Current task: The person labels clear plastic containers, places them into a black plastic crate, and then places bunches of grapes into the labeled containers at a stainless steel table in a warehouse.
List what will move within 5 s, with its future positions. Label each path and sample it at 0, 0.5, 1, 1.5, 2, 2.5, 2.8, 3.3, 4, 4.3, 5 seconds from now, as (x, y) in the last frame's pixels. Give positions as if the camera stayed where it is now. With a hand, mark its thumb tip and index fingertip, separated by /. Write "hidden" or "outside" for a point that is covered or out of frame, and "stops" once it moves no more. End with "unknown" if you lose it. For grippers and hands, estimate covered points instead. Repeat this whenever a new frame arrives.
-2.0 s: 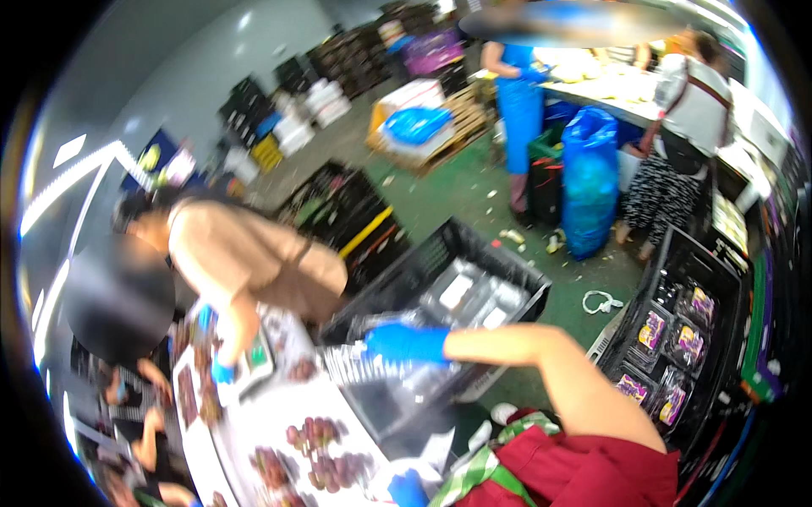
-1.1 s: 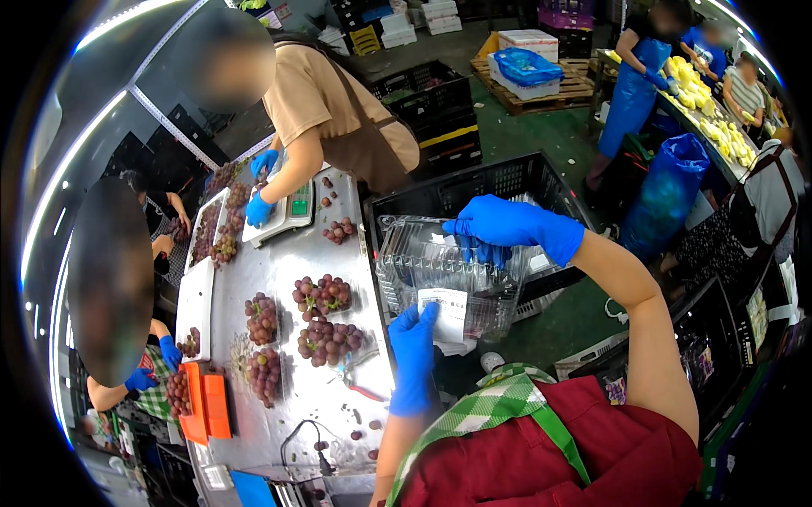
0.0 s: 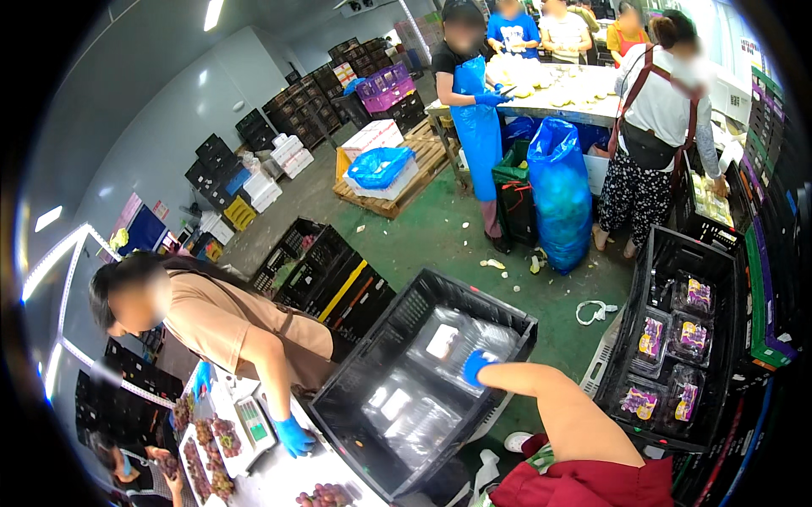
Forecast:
clear plastic clamshell container: (411, 416) (404, 416) (405, 416) (387, 421) (383, 474) (374, 499) (382, 484) (448, 353) (456, 350) stops
white label backing strip: (485, 472) (474, 462) (481, 470) (481, 468) (429, 494) (421, 506) (434, 494) outside outside outside (467, 482)
left hand: outside/(417, 503) (417, 505)/(412, 502) (415, 504)/(413, 501) outside/(422, 506) (411, 488)/(421, 497) (398, 499)/(398, 494) (408, 490)/(413, 487) outside outside outside outside/(405, 504)
right hand: (476, 374)/(478, 370) (437, 456)/(435, 450) (432, 444)/(431, 442) (366, 425)/(370, 425) (366, 425)/(379, 427) (346, 452)/(375, 456) (360, 451)/(380, 451) (480, 351)/(479, 352) outside (396, 499)/(405, 499) (436, 456)/(436, 452)

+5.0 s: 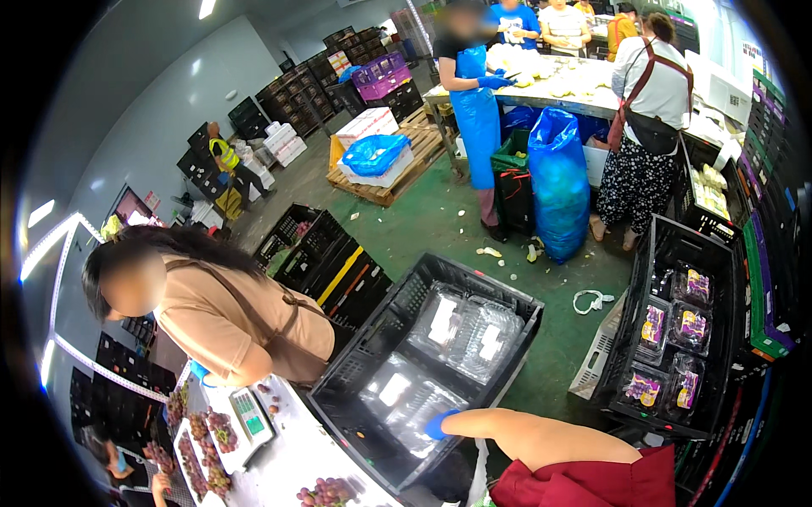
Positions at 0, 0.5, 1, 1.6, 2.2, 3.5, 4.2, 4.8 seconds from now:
clear plastic clamshell container: (411, 403) (412, 405) (401, 412) (397, 462) (410, 474) (465, 331) (433, 408) (433, 408)
clear plastic clamshell container: hidden hidden hidden hidden hidden (403, 418) (403, 418) (413, 403)
white label backing strip: (480, 469) (479, 464) outside (433, 497) (443, 498) outside outside outside
left hand: (427, 502)/(416, 493) (424, 501)/(419, 493) outside (409, 493)/(413, 486) (417, 490)/(418, 486) outside outside outside
right hand: (441, 441)/(441, 438) (438, 436)/(435, 433) (391, 436)/(391, 434) (350, 440)/(380, 444) (364, 447)/(379, 450) (495, 354)/(494, 352) (409, 493)/(398, 491) (454, 423)/(453, 418)

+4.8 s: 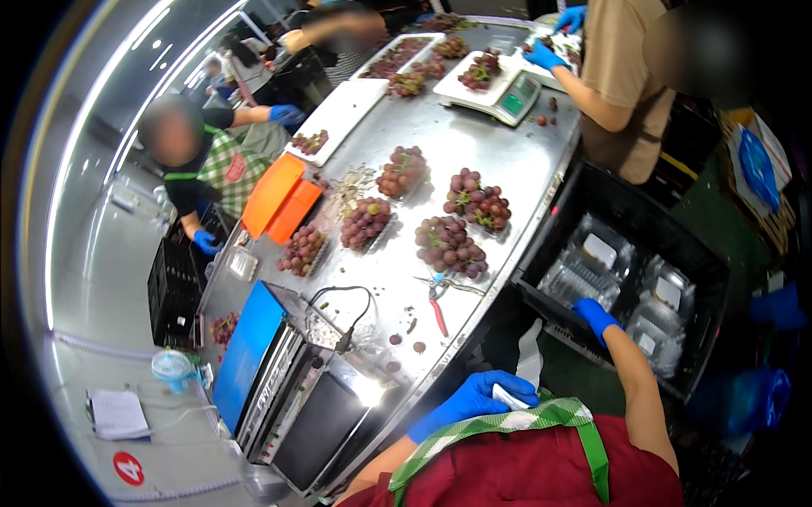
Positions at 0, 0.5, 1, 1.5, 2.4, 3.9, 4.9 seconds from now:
clear plastic clamshell container: (586, 269) (591, 261) (598, 247) (580, 295) (608, 276) (665, 319) (665, 319)
white label backing strip: (518, 387) (512, 385) (507, 373) (543, 354) (534, 353) (532, 364) (508, 350)
white printed sticker label: hidden hidden hidden hidden hidden (531, 363) (508, 347)
left hand: (508, 410)/(523, 396) (501, 379)/(511, 377) (506, 359)/(515, 352) (543, 325)/(545, 328) (533, 320)/(534, 319) (528, 358)/(518, 304) (501, 335)/(500, 343)
right hand: (570, 315)/(573, 312) (578, 294)/(581, 291) (614, 244)/(620, 257) (614, 259)/(616, 296) (653, 271)/(643, 279) (537, 351)/(533, 344) (546, 344)/(535, 344)

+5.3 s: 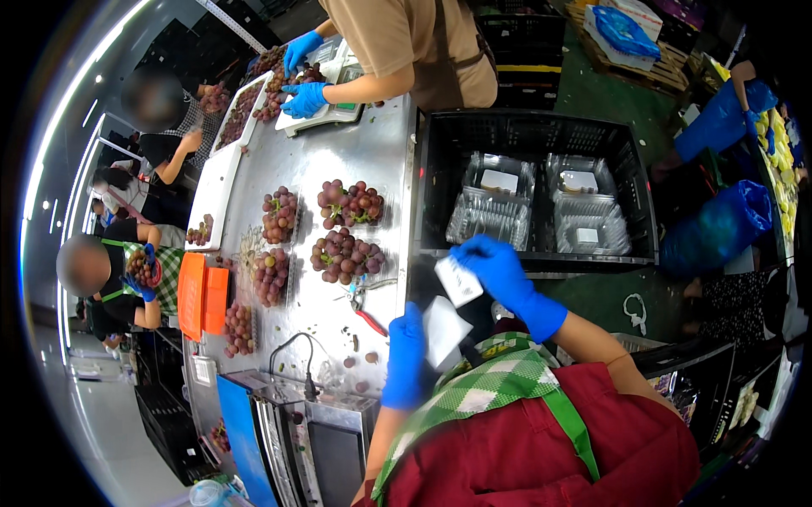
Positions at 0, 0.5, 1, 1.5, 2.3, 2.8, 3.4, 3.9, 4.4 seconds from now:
white label backing strip: (444, 332) (466, 355) (458, 353) (436, 343) (428, 356) (434, 353) (426, 345) (423, 354) (419, 362)
white printed sticker label: (458, 280) (471, 269) (459, 286) (437, 286) (427, 300) (450, 267) (442, 285) (442, 295) (437, 306)
left hand: (428, 310)/(433, 327) (462, 305)/(470, 312) (447, 298)/(468, 307) (436, 296)/(439, 299) (427, 308)/(430, 315) (437, 300)/(452, 304) (436, 295)/(444, 312) (431, 301)/(440, 316) (426, 311)/(436, 332)
right hand: (454, 261)/(453, 261) (476, 242)/(464, 244) (469, 253)/(451, 262) (461, 297)/(446, 273) (463, 231)/(463, 230) (449, 237)/(439, 259) (461, 210)/(449, 219) (488, 259)/(495, 252) (491, 255)/(494, 250)

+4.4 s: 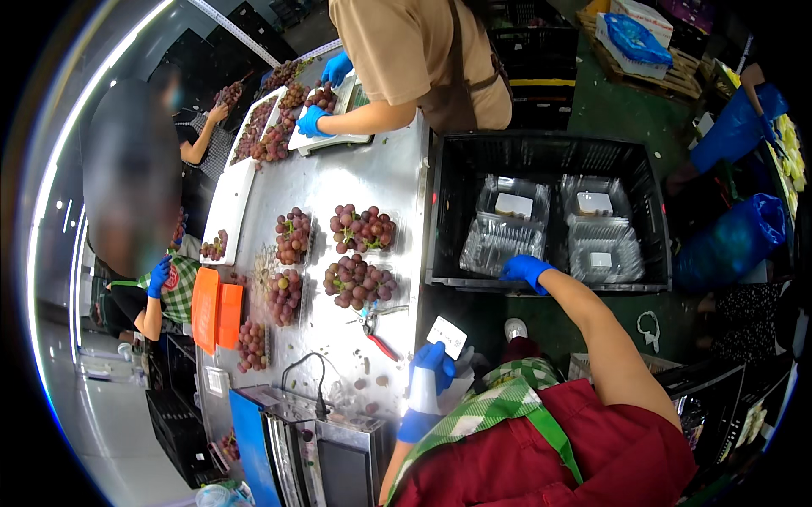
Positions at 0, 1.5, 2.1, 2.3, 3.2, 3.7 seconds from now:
clear plastic clamshell container: (506, 226) (494, 233) (499, 287) (499, 296) (567, 244) (616, 177)
white label backing strip: (426, 390) (435, 375) (459, 371) (460, 370) (495, 371) (468, 375)
white printed sticker label: (447, 337) (462, 318) (485, 308) (486, 312) (562, 264) hidden
left hand: (435, 341)/(445, 362) (451, 325)/(460, 331) (474, 316)/(484, 327) (478, 315)/(488, 330) (527, 316)/(534, 324) (474, 328)/(485, 333)
right hand: (504, 277)/(508, 272) (508, 210)/(515, 227) (531, 244)/(539, 273) (528, 253)/(535, 281) (626, 221)/(616, 248) (635, 246)/(634, 249)

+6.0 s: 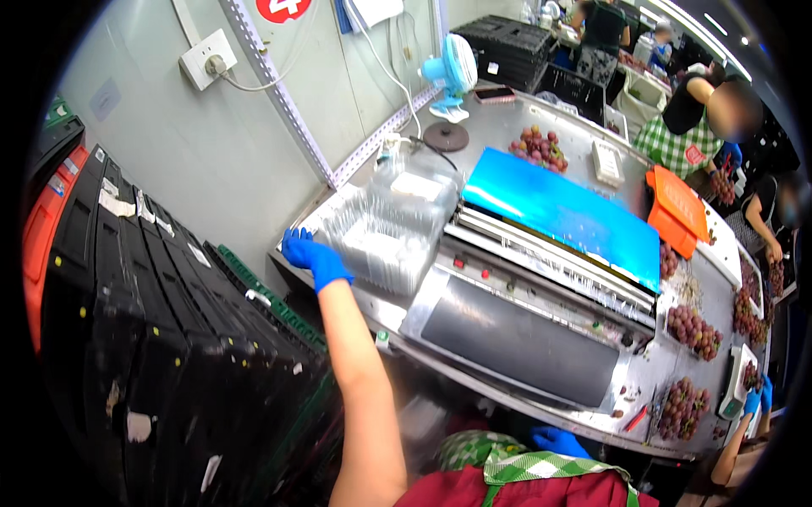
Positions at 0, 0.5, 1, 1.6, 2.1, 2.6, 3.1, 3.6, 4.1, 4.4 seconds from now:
long strip of printed labels: (327, 209) (329, 216) (327, 195) (573, 289) (622, 367) (563, 356) (549, 360) (495, 183) (475, 164) (420, 189)
stack of clear clamshell containers: (391, 222) (391, 222) (391, 222) (391, 222) (391, 222) (382, 243) (385, 232) (406, 214) (391, 252) (394, 258)
left hand: (291, 236)/(293, 228) (303, 252)/(292, 242) (280, 223)/(287, 212) (503, 250)/(509, 222) (425, 248)/(408, 228) (369, 298)/(368, 306) (368, 284)/(325, 274) (407, 263)/(355, 260) (378, 321)/(335, 310) (382, 333)/(338, 316)
right hand: (535, 439)/(536, 432) (550, 430)/(552, 426) (555, 431)/(555, 426) (649, 390)/(672, 361) (635, 414)/(629, 411) (596, 403)/(594, 403) (595, 399)/(593, 395) (533, 209)/(530, 213) (504, 170)/(502, 172) (442, 173)/(448, 180)

